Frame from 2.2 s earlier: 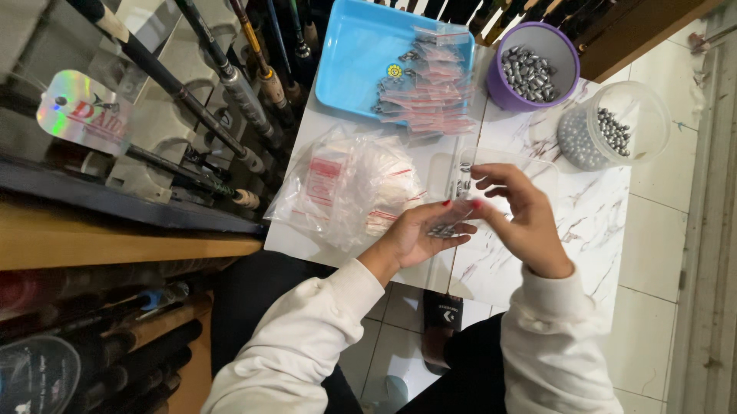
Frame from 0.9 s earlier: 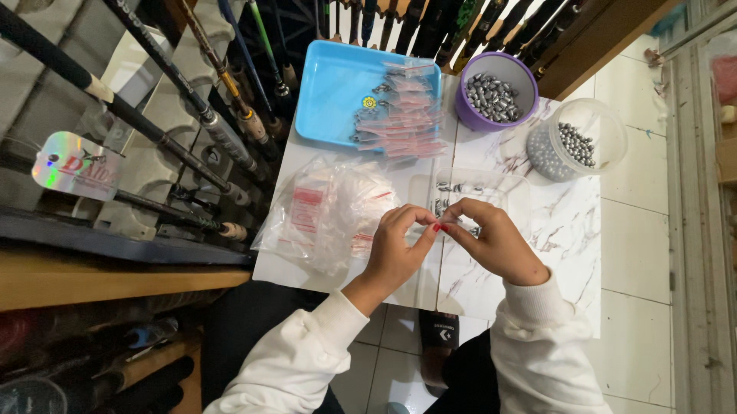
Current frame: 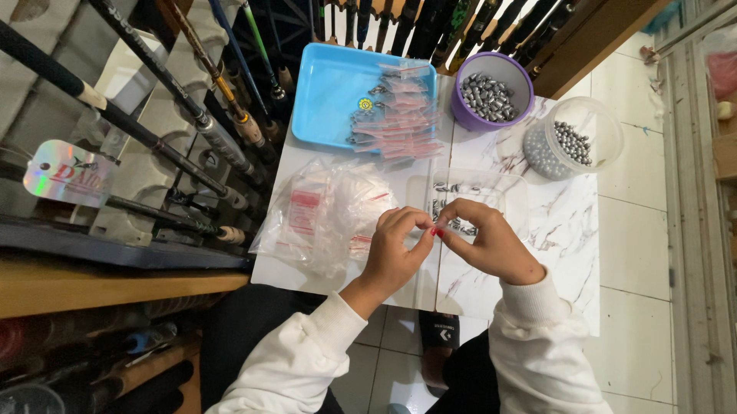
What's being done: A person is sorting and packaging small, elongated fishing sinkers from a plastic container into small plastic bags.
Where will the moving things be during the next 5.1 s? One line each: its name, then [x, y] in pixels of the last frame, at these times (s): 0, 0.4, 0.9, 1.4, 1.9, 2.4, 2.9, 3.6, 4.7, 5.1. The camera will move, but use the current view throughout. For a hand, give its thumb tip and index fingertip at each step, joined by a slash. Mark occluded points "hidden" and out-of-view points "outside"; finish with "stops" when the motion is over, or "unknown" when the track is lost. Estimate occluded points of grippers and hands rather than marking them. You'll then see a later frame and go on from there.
small zip bag of sinkers: [434, 228] [434, 228] [435, 226] [433, 226] [434, 227] [435, 226] [436, 226] [435, 228] [436, 228] [401, 143]
left hand: [432, 230]/[435, 230] [433, 230]/[434, 230] [432, 228]/[429, 226] [433, 228]/[434, 228] [438, 233]/[435, 230] [432, 229]/[430, 228] [433, 229]/[430, 230] [433, 230]/[428, 229] [434, 230]/[428, 232] [362, 198]/[354, 189]
right hand: [439, 233]/[438, 227] [438, 232]/[437, 229] [440, 230]/[441, 228] [439, 231]/[440, 229] [439, 232]/[441, 231] [440, 230]/[443, 230] [442, 230]/[445, 228] [443, 229]/[444, 230] [442, 228]/[442, 228] [428, 142]/[428, 134]

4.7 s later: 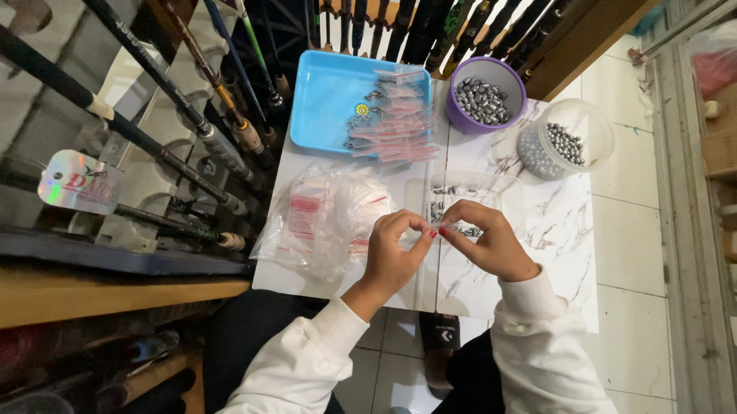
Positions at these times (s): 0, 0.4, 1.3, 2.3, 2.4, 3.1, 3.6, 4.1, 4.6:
small zip bag of sinkers: [435, 229] [399, 146] [386, 142] [408, 150] stops
small clear zip bag with red stripe: hidden hidden hidden hidden hidden [405, 226] [410, 227] [422, 235] [423, 239]
left hand: [433, 231]/[428, 233] [362, 201]/[353, 192] [408, 247]/[408, 225] [381, 239]/[377, 228] [378, 238]/[378, 230] [402, 219]/[405, 214] [408, 218]/[391, 193] [423, 240]/[423, 224] [422, 243]/[424, 232]
right hand: [441, 229]/[441, 229] [426, 145]/[425, 138] [399, 135]/[396, 130] [486, 233]/[484, 226] [470, 256]/[466, 248] [456, 230]/[453, 217] [419, 222]/[418, 219] [419, 225]/[418, 227] [418, 230]/[416, 232]

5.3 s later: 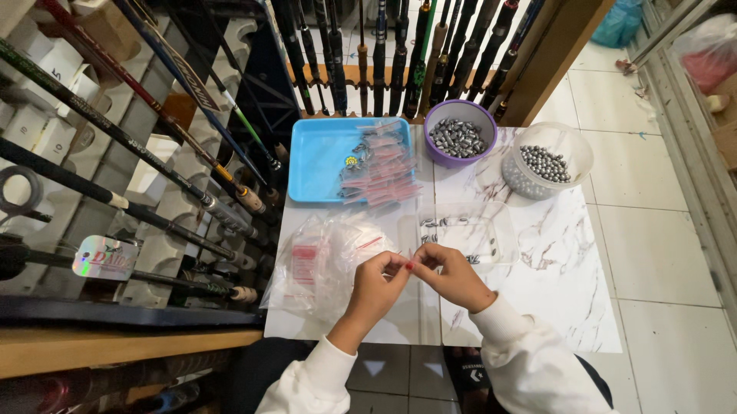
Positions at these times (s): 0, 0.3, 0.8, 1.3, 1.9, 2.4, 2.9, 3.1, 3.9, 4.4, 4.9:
small clear zip bag with red stripe: [409, 268] [407, 268] [409, 266] [408, 264] [415, 263] [411, 267] [411, 272] [406, 248] [383, 242] [392, 253] [402, 262]
left hand: [408, 266]/[410, 265] [412, 268]/[408, 265] [406, 269]/[405, 271] [401, 267]/[396, 270] [416, 271]/[413, 245] [428, 277]/[418, 255] [407, 254]/[423, 267] [389, 254]/[405, 233] [389, 248]/[383, 225] [399, 251]/[401, 240] [401, 255]/[410, 246]
right hand: [410, 266]/[412, 268] [405, 268]/[408, 263] [413, 264]/[414, 264] [415, 262]/[423, 266] [420, 263]/[424, 259] [427, 258]/[419, 258] [424, 279]/[409, 260] [451, 254]/[422, 234] [438, 247]/[411, 235] [427, 248]/[428, 234] [425, 255]/[423, 251]

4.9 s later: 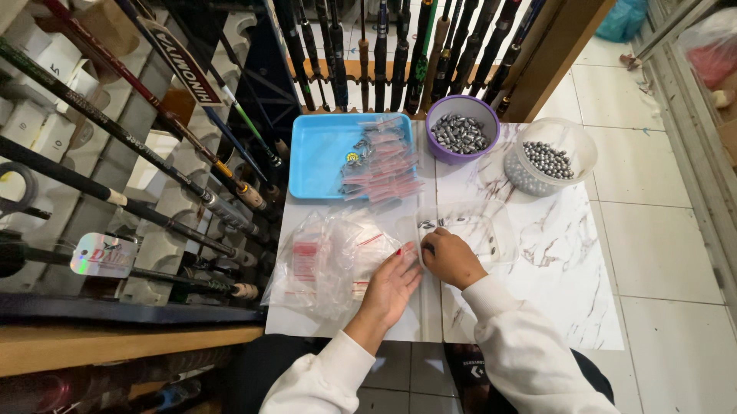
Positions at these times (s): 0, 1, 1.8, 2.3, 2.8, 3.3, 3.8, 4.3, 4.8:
handful of small elongated sinkers: hidden hidden hidden [460, 239] [442, 241] [436, 245] [430, 251] [424, 256] hidden
left hand: [401, 251]/[410, 242] [394, 252]/[408, 242] [398, 252]/[414, 247] [396, 246]/[408, 242] [388, 243]/[402, 231] [374, 238]/[403, 236] [365, 251]/[401, 246] [365, 250]/[394, 246] [373, 255]/[403, 252]
right hand: [426, 251]/[424, 247] [424, 256]/[423, 261] [424, 251]/[431, 265] [459, 214]/[463, 224] [446, 232]/[436, 223] [413, 254]/[407, 255] [397, 266]/[394, 264] [430, 254]/[422, 242] [396, 271]/[397, 266]

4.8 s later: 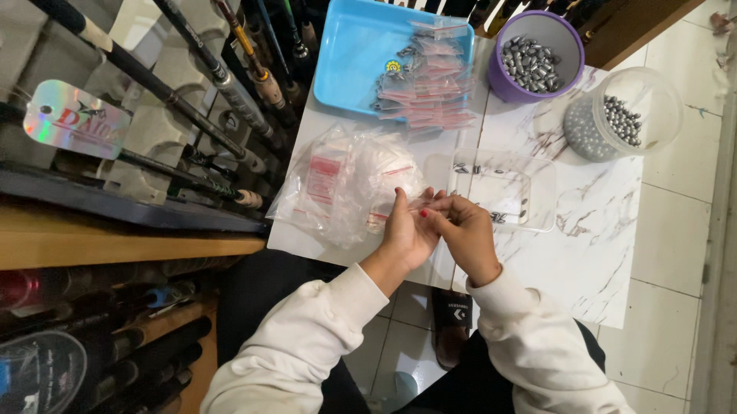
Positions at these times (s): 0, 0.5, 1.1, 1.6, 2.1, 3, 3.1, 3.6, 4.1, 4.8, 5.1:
right hand: [424, 212]/[427, 207] [447, 212]/[447, 204] [439, 216]/[438, 208] [470, 203]/[462, 184] [417, 220]/[414, 208] [415, 218]/[422, 214] [419, 218]/[419, 206] [456, 206]/[449, 192] [437, 214]/[430, 200] [439, 216]/[432, 196] [442, 209]/[436, 188]

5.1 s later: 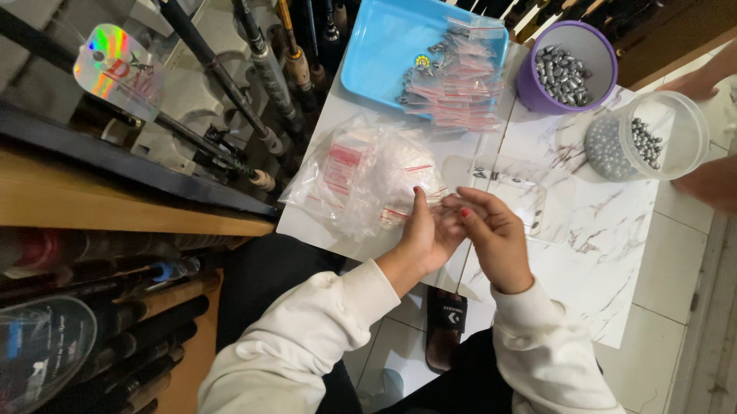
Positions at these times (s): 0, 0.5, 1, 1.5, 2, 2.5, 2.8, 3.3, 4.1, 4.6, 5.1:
small clear zip bag with red stripe: [443, 214] [443, 214] [444, 216] [444, 214] [447, 216] [452, 214] [462, 212] [493, 218] [504, 222] [473, 178] [469, 184]
handful of small elongated sinkers: hidden hidden hidden hidden hidden hidden hidden [478, 220] [496, 220] [476, 203] [473, 205]
left hand: [418, 187]/[452, 200] [419, 191]/[455, 204] [418, 190]/[452, 203] [414, 190]/[452, 202] [420, 194]/[457, 199] [431, 194]/[464, 187] [434, 186]/[451, 171] [441, 182]/[473, 185] [493, 254]/[497, 237] [472, 190]/[484, 179] [471, 207]/[478, 182]
right hand: [464, 211]/[460, 188] [459, 213]/[445, 195] [452, 220]/[458, 211] [452, 222]/[458, 217] [469, 213]/[469, 205] [455, 217]/[458, 214] [481, 210]/[476, 211] [512, 217]/[514, 224] [530, 209]/[526, 225] [509, 206]/[500, 210] [498, 207]/[494, 209]

